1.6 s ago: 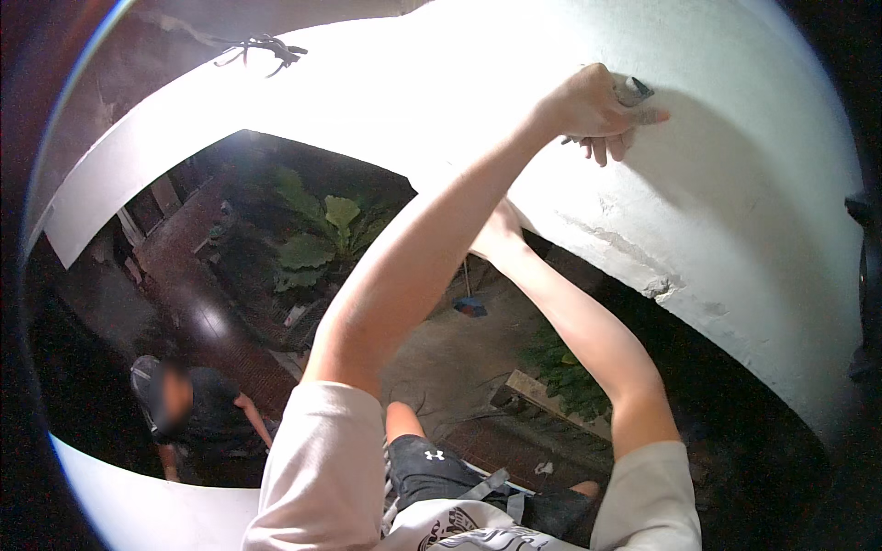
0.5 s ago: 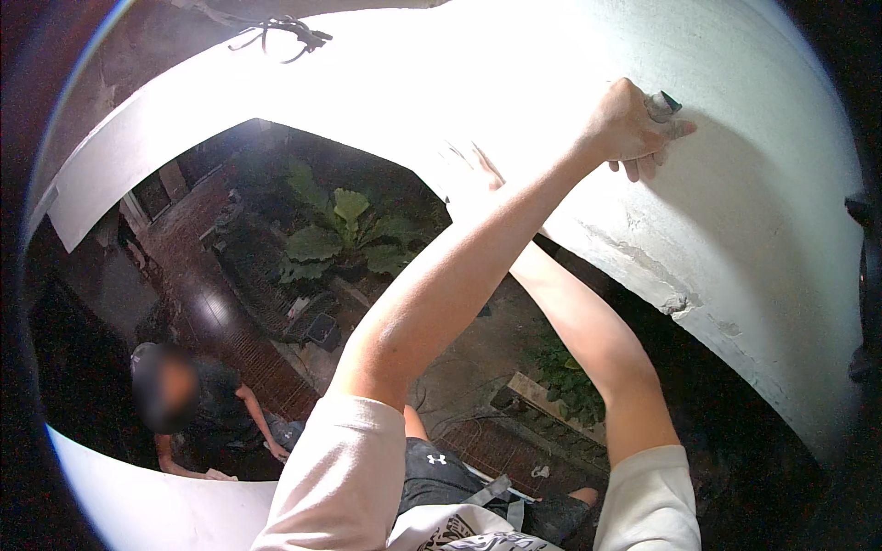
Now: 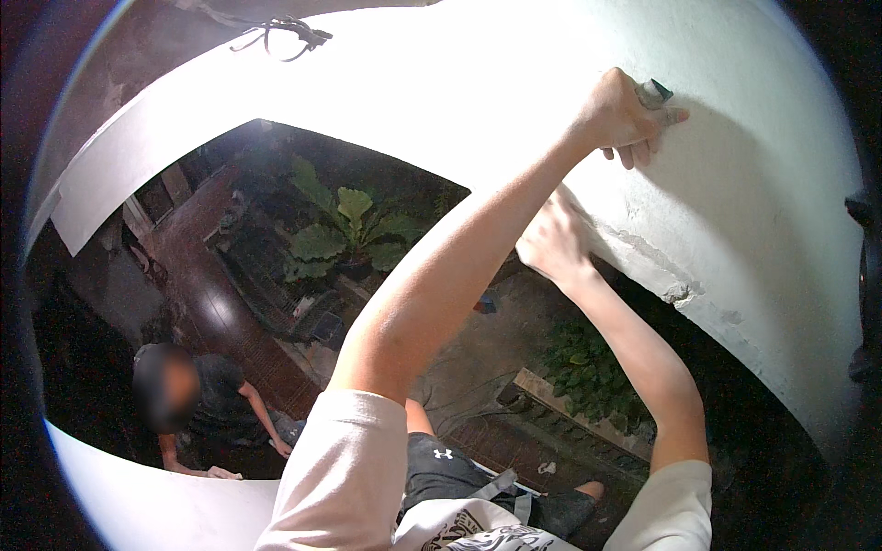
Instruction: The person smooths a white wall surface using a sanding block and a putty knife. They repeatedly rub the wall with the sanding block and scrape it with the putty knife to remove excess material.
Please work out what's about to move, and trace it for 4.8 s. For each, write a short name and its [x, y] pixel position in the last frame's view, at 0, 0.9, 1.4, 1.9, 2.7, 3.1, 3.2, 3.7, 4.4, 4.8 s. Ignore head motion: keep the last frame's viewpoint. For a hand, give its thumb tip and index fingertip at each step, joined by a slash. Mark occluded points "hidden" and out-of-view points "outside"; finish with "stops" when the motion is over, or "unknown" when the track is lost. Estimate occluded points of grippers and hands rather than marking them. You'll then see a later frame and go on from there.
rolled piece of grey sandpaper: [649, 96] [647, 99] [640, 100] [620, 86] [544, 95] [559, 93] [567, 98] [376, 125] hidden hidden
left hand: [685, 121]/[648, 143] [685, 121]/[640, 146] [678, 117]/[639, 145] [659, 103]/[621, 133] [579, 103]/[568, 117] [586, 102]/[573, 111] [591, 107]/[577, 123] [407, 102]/[419, 127] [654, 253]/[658, 233] [632, 240]/[655, 222]
right hand: [512, 232]/[503, 200] [450, 203]/[438, 172] [616, 284]/[596, 254] [524, 227]/[502, 191] [612, 283]/[597, 244] [475, 223]/[470, 205] [465, 210]/[464, 197] [456, 99]/[447, 68] [459, 99]/[444, 72] [478, 135]/[465, 114]

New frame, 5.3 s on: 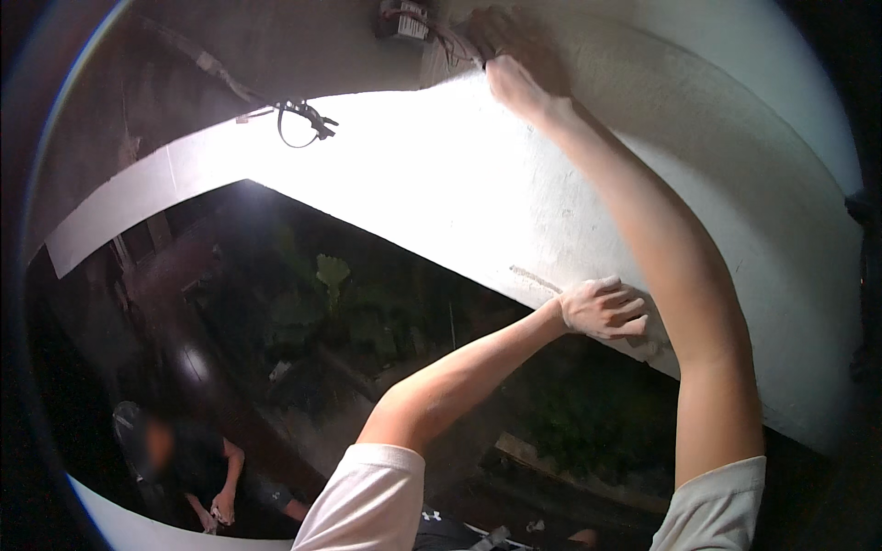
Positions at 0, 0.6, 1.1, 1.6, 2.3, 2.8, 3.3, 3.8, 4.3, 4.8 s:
flat folded sandpaper pad: [482, 36] [512, 108] [511, 86] [509, 64] [473, 70] [501, 78] [522, 181] [536, 142] [552, 98] [569, 308]
left hand: [635, 321]/[634, 315] [629, 335]/[635, 327] [642, 324]/[664, 310] [640, 316]/[646, 309] [631, 314]/[645, 304] [631, 310]/[631, 305] [629, 315]/[637, 306] [629, 324]/[653, 308] [619, 322]/[628, 314] [571, 356]/[569, 350]
right hand: [482, 55]/[468, 27] [534, 139]/[492, 110] [513, 248]/[477, 239] [506, 84]/[483, 58] [484, 110]/[479, 99] [519, 109]/[487, 85] [543, 200]/[515, 185] [514, 244]/[477, 231] [571, 138]/[541, 101] [586, 339]/[564, 325]

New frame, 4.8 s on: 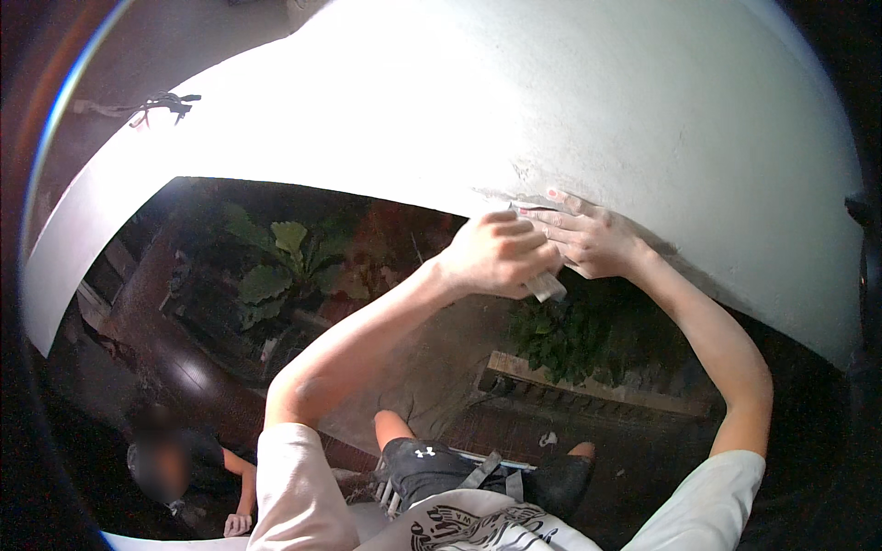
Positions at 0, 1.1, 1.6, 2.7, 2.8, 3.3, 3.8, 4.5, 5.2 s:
flat folded sandpaper pad: [531, 212] hidden [493, 40] [507, 87] [515, 42] [473, 0] [485, 36] outside [486, 36]
rolled piece of grey sandpaper: [544, 285] [550, 247] [549, 216] hidden hidden hidden hidden [596, 247] [596, 246]
left hand: [543, 261]/[538, 255] [539, 258]/[533, 240] [537, 229]/[543, 209] [589, 233]/[602, 223] [590, 233]/[604, 221] [600, 230]/[590, 225] [597, 231]/[593, 223] [594, 231]/[605, 222] [596, 227]/[596, 221]
right hand: [556, 242]/[529, 231] [493, 60]/[470, 39] [547, 74]/[503, 41] [549, 115]/[506, 86] [544, 82]/[512, 46] [511, 34]/[462, 8] [526, 61]/[482, 37] [558, 32]/outside [526, 74]/[478, 48]

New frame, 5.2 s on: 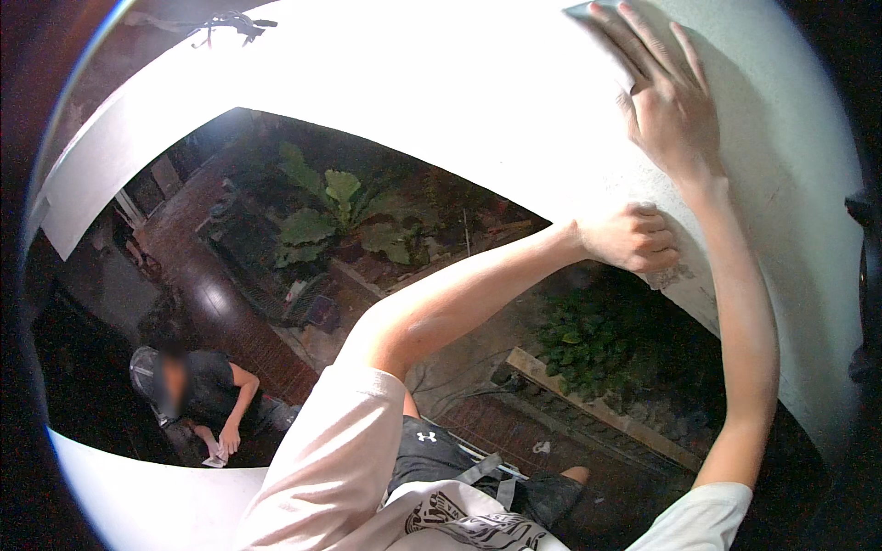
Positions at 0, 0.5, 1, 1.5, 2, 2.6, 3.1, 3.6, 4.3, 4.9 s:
flat folded sandpaper pad: [597, 30] [624, 23] [554, 94] [548, 282] [591, 311] [669, 276] [613, 111] [553, 58] [456, 102] [649, 221]
rolled piece of grey sandpaper: [656, 277] [658, 278] [647, 277] [565, 261] [629, 289] [657, 295] [684, 301] [662, 338] [651, 340] [647, 331]
left hand: [661, 257]/[663, 252] [654, 256]/[667, 250] [636, 267]/[642, 256] [565, 290]/[571, 261] [594, 314]/[601, 286] [660, 365]/[656, 309] [602, 181]/[635, 124] [589, 128]/[601, 84] [508, 130]/[498, 87] [612, 235]/[652, 222]
right hand: [630, 80]/[587, 40] [607, 68]/[605, 27] [571, 132]/[541, 92] [547, 302]/[548, 275] [625, 320]/[611, 285] [673, 304]/[652, 278] [668, 327]/[649, 296] [651, 347]/[635, 320] [636, 351]/[620, 330] [634, 345]/[623, 329]

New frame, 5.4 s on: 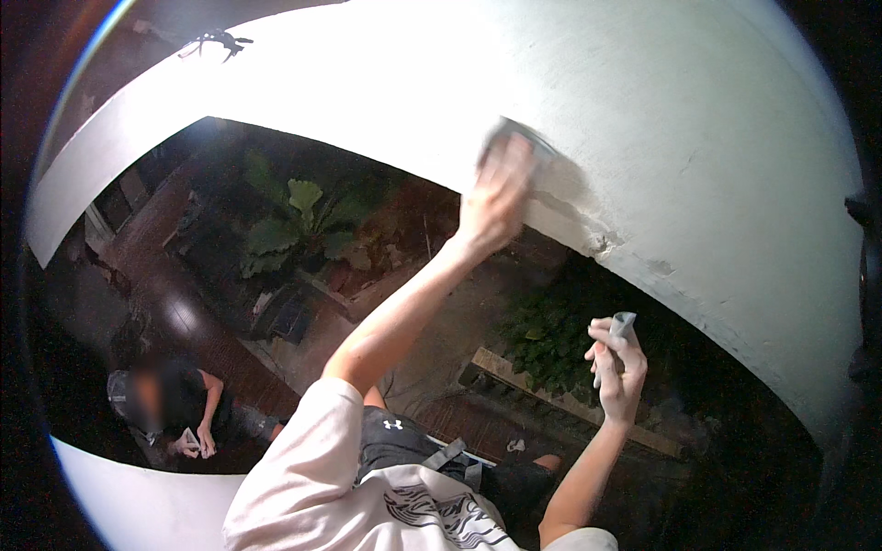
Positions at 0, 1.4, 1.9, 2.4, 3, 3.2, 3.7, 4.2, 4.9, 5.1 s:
flat folded sandpaper pad: [518, 147] [532, 335] [527, 325] [517, 317] [458, 180] [481, 197] [405, 160] [377, 147] [396, 169] [441, 197]
rolled piece of grey sandpaper: [616, 337] [550, 361] [496, 366] [491, 367] [438, 338] [434, 333] [415, 326] [548, 230] [570, 236] [606, 263]
left hand: [520, 191]/[537, 157] [520, 346]/[529, 325] [493, 329]/[507, 310] [501, 346]/[505, 313] [454, 324]/[448, 296] [450, 319]/[447, 290] [437, 307]/[436, 273] [553, 234]/[570, 196] [570, 246]/[581, 215] [605, 270]/[615, 247]
right hand: [605, 345]/[593, 333] [553, 366]/[557, 343] [533, 381]/[524, 359] [507, 347]/[517, 309] [474, 207]/[444, 184] [495, 217]/[463, 190] [422, 180]/[394, 161] [394, 169]/[371, 151] [402, 184]/[377, 161] [452, 218]/[428, 191]

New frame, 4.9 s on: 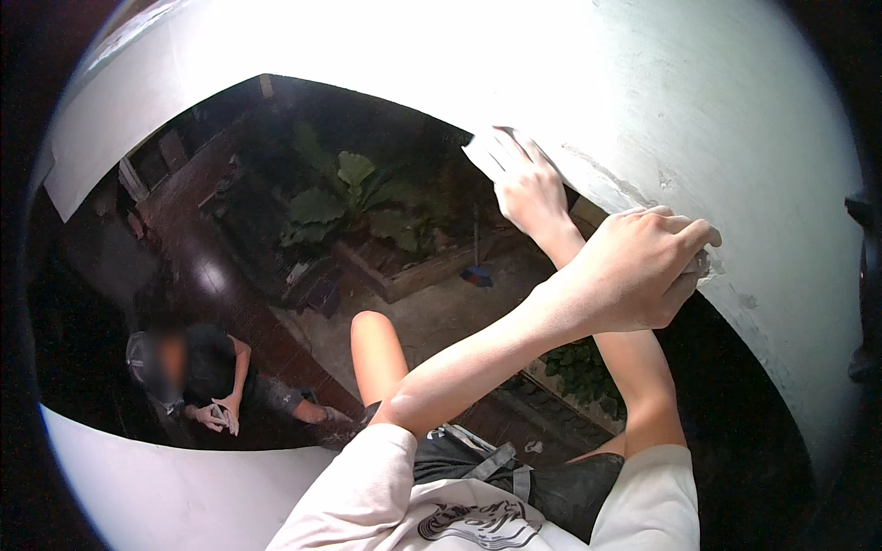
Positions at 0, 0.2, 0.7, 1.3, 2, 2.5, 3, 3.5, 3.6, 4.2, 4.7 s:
flat folded sandpaper pad: [491, 152] [538, 191] [460, 130] [449, 122] [496, 153] [469, 121] [437, 112] [439, 112] [440, 112] [404, 100] [617, 208]
rolled piece of grey sandpaper: [697, 263] [724, 295] [680, 272] [671, 297] [635, 311] [590, 300] [536, 298] [499, 291] [508, 296] [468, 289] [545, 321]
left hand: [697, 274]/[710, 244] [724, 303]/[733, 281] [690, 285]/[699, 266] [686, 312]/[703, 291] [655, 325]/[683, 303] [618, 314]/[646, 295] [553, 310]/[590, 284] [538, 279]/[559, 271] [543, 286]/[566, 278] [495, 265]/[524, 255] [572, 294]/[596, 291]
right hand: [496, 170]/[470, 140] [547, 215]/[526, 182] [476, 150]/[454, 130] [459, 142]/[436, 122] [504, 171]/[482, 142] [481, 147]/[462, 118] [448, 133]/[425, 103] [442, 126]/[421, 109] [444, 126]/[425, 108] [407, 113]/[399, 86] [615, 236]/[610, 195]

